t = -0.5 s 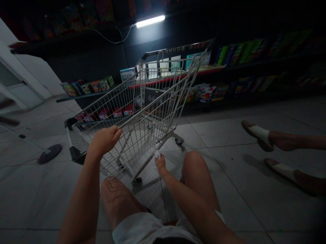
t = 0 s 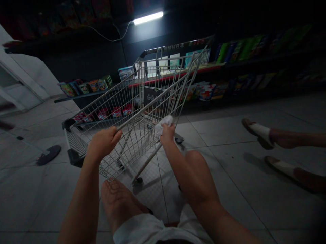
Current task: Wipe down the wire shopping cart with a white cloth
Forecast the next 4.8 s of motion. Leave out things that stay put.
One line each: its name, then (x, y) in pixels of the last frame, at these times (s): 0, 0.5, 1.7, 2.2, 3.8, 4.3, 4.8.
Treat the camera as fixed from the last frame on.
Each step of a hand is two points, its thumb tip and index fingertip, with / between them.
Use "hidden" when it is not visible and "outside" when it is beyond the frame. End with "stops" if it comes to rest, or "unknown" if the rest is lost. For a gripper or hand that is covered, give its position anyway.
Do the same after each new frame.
wire shopping cart: (137, 121) (137, 118) (137, 117) (134, 120) (130, 121) (129, 121) (125, 120)
white cloth: (162, 127) (162, 123) (147, 110) (150, 121) (126, 111) (162, 90) (192, 63)
left hand: (121, 132)/(116, 138) (122, 131)/(116, 138) (138, 113)/(133, 116) (129, 117)/(124, 122) (122, 119)/(118, 120) (121, 121)/(115, 127) (114, 115)/(111, 120)
right hand: (163, 122)/(166, 118) (154, 129)/(155, 122) (145, 119)/(141, 110) (152, 128)/(146, 119) (127, 116)/(120, 112) (166, 99)/(158, 90) (184, 81)/(183, 60)

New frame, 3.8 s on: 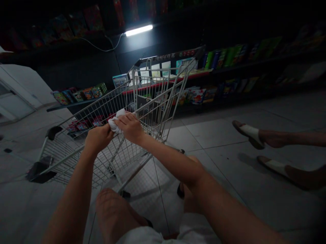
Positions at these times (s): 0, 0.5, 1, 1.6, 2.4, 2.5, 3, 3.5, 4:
wire shopping cart: (122, 130) (121, 131) (118, 130) (109, 132) (110, 133) (110, 133) (106, 136) (104, 137) (103, 138)
white cloth: (118, 121) (153, 100) (177, 75) (158, 107) (158, 115) (158, 115) (145, 156) (141, 146) (145, 118)
left hand: (114, 129)/(110, 130) (113, 131)/(107, 137) (105, 126)/(102, 131) (135, 118)/(132, 115) (133, 117)/(130, 116) (133, 117)/(130, 116) (133, 118)/(131, 116) (132, 118)/(130, 117) (135, 115)/(131, 119)
right hand: (119, 126)/(112, 122) (157, 108)/(148, 99) (172, 91)/(169, 72) (160, 116)/(154, 107) unknown

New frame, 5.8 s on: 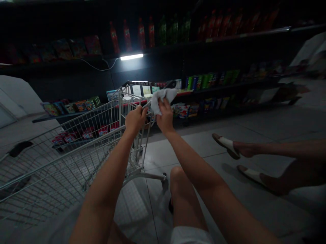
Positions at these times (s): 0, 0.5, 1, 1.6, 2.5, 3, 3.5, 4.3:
wire shopping cart: (94, 150) (92, 157) (77, 164) (71, 161) (81, 149) (75, 148) (88, 138) (82, 142)
white cloth: (162, 100) (167, 97) (167, 96) (140, 92) (120, 94) (106, 100) (106, 95) (109, 120)
left hand: (145, 108)/(143, 113) (141, 114)/(137, 121) (121, 131)/(116, 141) (92, 147)/(88, 154) (29, 135)/(46, 142) (73, 116)/(61, 125) (93, 109)/(81, 112) (40, 134)/(20, 129)
right hand: (159, 112)/(157, 98) (164, 110)/(161, 93) (170, 105)/(160, 97) (141, 97)/(134, 91) (128, 100)/(110, 95) (114, 110)/(99, 97) (114, 103)/(100, 93) (117, 125)/(102, 122)

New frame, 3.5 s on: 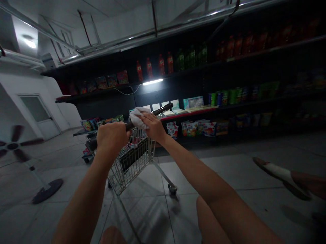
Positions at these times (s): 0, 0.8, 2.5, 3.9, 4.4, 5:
white cloth: (139, 118) (139, 138) (136, 154) (132, 142) (151, 140) (157, 139)
left hand: (130, 130)/(121, 131) (98, 146)/(87, 142) (114, 142)/(114, 142) unknown
right hand: (144, 124)/(135, 116) (145, 143)/(134, 139) (136, 161)/(130, 153) (135, 148)/(130, 141) (151, 149)/(146, 140) (156, 148)/(153, 137)

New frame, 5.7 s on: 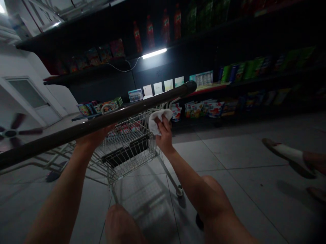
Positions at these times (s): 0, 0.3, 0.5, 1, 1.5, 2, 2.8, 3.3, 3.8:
wire shopping cart: (118, 142) (112, 145) (108, 147) (111, 145) (117, 140) (118, 140) (118, 143) (119, 141) hidden
white cloth: (159, 121) (150, 130) (151, 136) (155, 124) (167, 112) (167, 126) (154, 131) (161, 119) (160, 118)
left hand: (117, 123)/(111, 120) (106, 129)/(98, 126) (106, 129)/(95, 117) (148, 113)/(148, 106) (156, 106)/(156, 105) (155, 108)/(154, 107) (153, 109)/(152, 107) (153, 112)/(152, 107) unknown
right hand: (158, 134)/(154, 120) (150, 139)/(145, 128) (155, 147)/(148, 134) (157, 135)/(150, 128) (168, 123)/(161, 110) (164, 139)/(160, 128) (154, 141)/(150, 131) (154, 134)/(149, 121) (152, 133)/(150, 118)

